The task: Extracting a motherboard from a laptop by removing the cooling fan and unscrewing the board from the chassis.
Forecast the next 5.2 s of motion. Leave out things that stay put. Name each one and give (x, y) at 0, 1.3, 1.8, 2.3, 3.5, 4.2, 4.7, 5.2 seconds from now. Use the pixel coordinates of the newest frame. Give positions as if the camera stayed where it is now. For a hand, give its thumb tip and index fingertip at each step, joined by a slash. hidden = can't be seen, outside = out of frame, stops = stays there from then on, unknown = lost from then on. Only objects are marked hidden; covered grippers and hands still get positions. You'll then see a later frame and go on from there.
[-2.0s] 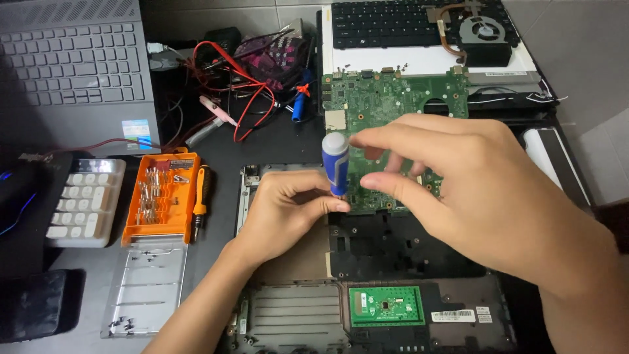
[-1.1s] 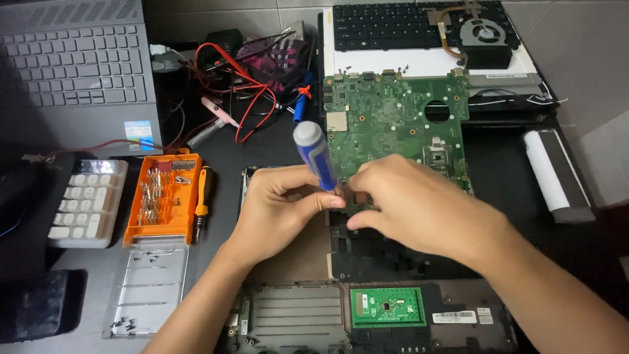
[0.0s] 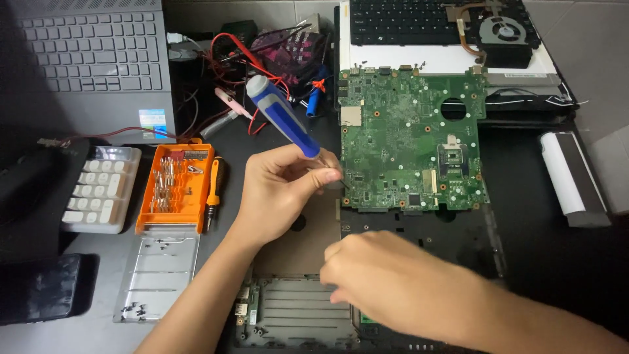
blue and grey screwdriver: (291, 128) (420, 160) (413, 195) (415, 194) (414, 176) (414, 174) (419, 175) (410, 173)
left hand: (339, 172)/(330, 177) (410, 195)/(399, 201) (402, 203)/(406, 214) (406, 207)/(409, 205) (405, 199)/(409, 198) (406, 205)/(402, 202) (404, 200)/(404, 201) (401, 199)/(406, 200)
right hand: (337, 301)/(357, 298) (418, 164)/(409, 147) (401, 208)/(429, 213) (420, 215)/(415, 195) (423, 188)/(404, 163) (422, 174)/(417, 174) (425, 180)/(402, 149) (441, 168)/(403, 134)

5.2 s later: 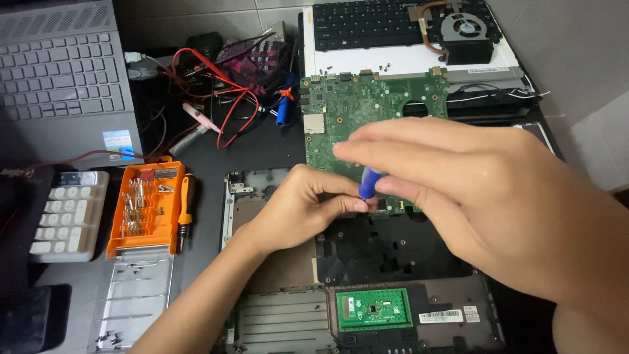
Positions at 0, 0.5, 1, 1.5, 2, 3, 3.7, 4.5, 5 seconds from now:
blue and grey screwdriver: (370, 183) (367, 178) (344, 156) (307, 136) (263, 110) (329, 154) (389, 175) (386, 201) (389, 187)
left hand: (368, 206)/(374, 206) (372, 211)/(366, 208) (365, 200)/(359, 196) (349, 187)/(345, 185) (323, 160)/(318, 156) (360, 194)/(360, 189) (386, 208)/(383, 213) (382, 215)/(384, 217) (385, 218)/(380, 209)
right hand: (389, 180)/(350, 148) (426, 167)/(382, 149) (371, 229)/(391, 215) (348, 212)/(379, 217) (328, 304)/(347, 295) (383, 176)/(380, 123) (392, 180)/(376, 153) (391, 200)/(395, 218) (381, 221)/(377, 189)

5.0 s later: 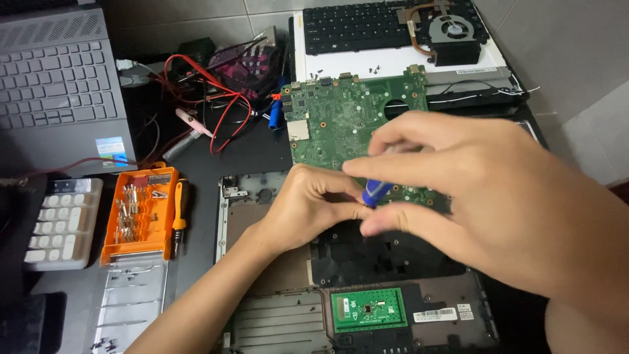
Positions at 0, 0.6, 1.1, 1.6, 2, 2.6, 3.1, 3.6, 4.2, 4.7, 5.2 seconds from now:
blue and grey screwdriver: (377, 188) (382, 185) (370, 186) (367, 187) (372, 183) (371, 186) (376, 191) (349, 166) (306, 147) (234, 138) (253, 148)
left hand: (376, 219)/(370, 210) (369, 207)/(368, 213) (368, 206)/(367, 215) (363, 206)/(369, 208) (371, 215)/(361, 209) (369, 213)/(368, 205) (370, 216)/(368, 209) (367, 207)/(359, 205) (343, 192)/(339, 192) (290, 174)/(285, 174) (301, 182)/(296, 180)
right hand: (368, 222)/(363, 190) (365, 202)/(350, 169) (365, 203)/(346, 172) (407, 172)/(355, 154) (370, 184)/(359, 190) (371, 179)/(354, 184) (420, 151)/(356, 128) (385, 174)/(390, 186) (340, 219)/(375, 219) (309, 323)/(323, 315) (309, 315)/(324, 303)

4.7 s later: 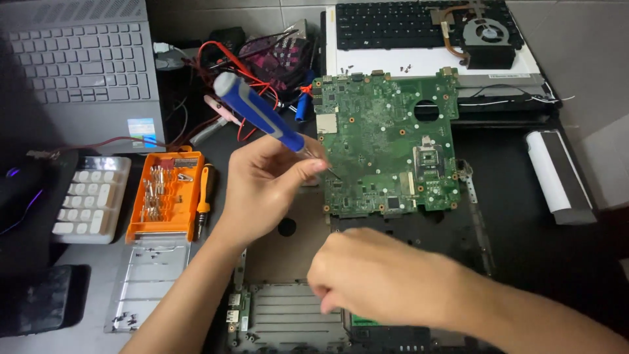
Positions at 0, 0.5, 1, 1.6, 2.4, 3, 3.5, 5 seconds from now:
blue and grey screwdriver: (273, 123) (290, 135) (364, 137) (438, 170) (437, 192) (440, 177) stops
left hand: (324, 163)/(319, 162) (333, 172)/(328, 170) (386, 186)/(379, 184) (421, 200)/(414, 201) (420, 207)/(416, 215) (431, 213)/(423, 206) (427, 214)/(418, 207) (423, 206)/(430, 203)
right hand: (328, 312)/(343, 304) (327, 304)/(344, 294) (406, 177)/(408, 139) (446, 168)/(432, 149) (456, 180)/(430, 195) (449, 171)/(427, 155) (439, 180)/(431, 170) (455, 165)/(422, 144)

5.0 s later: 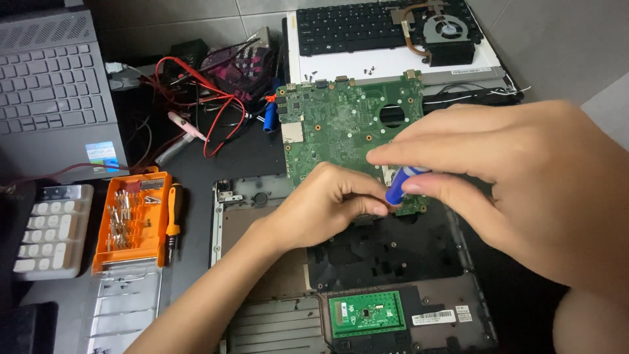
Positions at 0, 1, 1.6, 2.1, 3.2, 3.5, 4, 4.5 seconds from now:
blue and grey screwdriver: (400, 185) (395, 182) (393, 185) (391, 184) (352, 134) (335, 115) (288, 80) (298, 78)
left hand: (391, 212)/(398, 208) (394, 219)/(378, 220) (393, 219)/(386, 217) (393, 216)/(374, 218) (378, 189)/(373, 184) (366, 178)/(367, 166) (337, 150)/(330, 145) (335, 147)/(331, 143)
right hand: (407, 175)/(374, 155) (388, 199)/(374, 159) (392, 178)/(373, 168) (407, 164)/(372, 145) (388, 214)/(414, 210) (357, 216)/(387, 208) (342, 239)/(349, 243) (313, 306)/(330, 312)

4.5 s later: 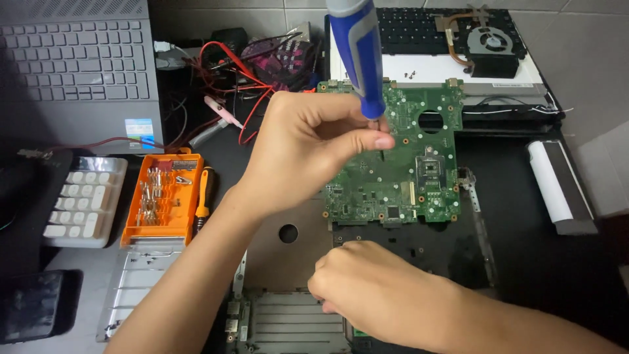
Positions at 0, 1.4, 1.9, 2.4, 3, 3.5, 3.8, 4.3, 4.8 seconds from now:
blue and grey screwdriver: (365, 71) (305, 154) (318, 142) (427, 5) (424, 27) (424, 30) (358, 38) (158, 295) (232, 332)
green laptop motherboard: (391, 154) (389, 161) (401, 157) (493, 42) (472, 59) (475, 56) (482, 57) stops
left hand: (392, 143)/(387, 138) (318, 165)/(290, 198) (330, 158)/(307, 183) (417, 45)/(385, 57) (415, 58)/(396, 57) (417, 52)/(395, 60) (383, 61)/(392, 85) (202, 285)/(255, 266) (293, 309)/(285, 322)
right hand: (334, 301)/(353, 308) (456, 169)/(454, 166) (468, 166)/(467, 160) (567, 46)/(567, 48) (541, 60)/(540, 55) (547, 54)/(548, 55) (554, 78)/(554, 64) (328, 339)/(324, 322) (339, 321)/(326, 297)

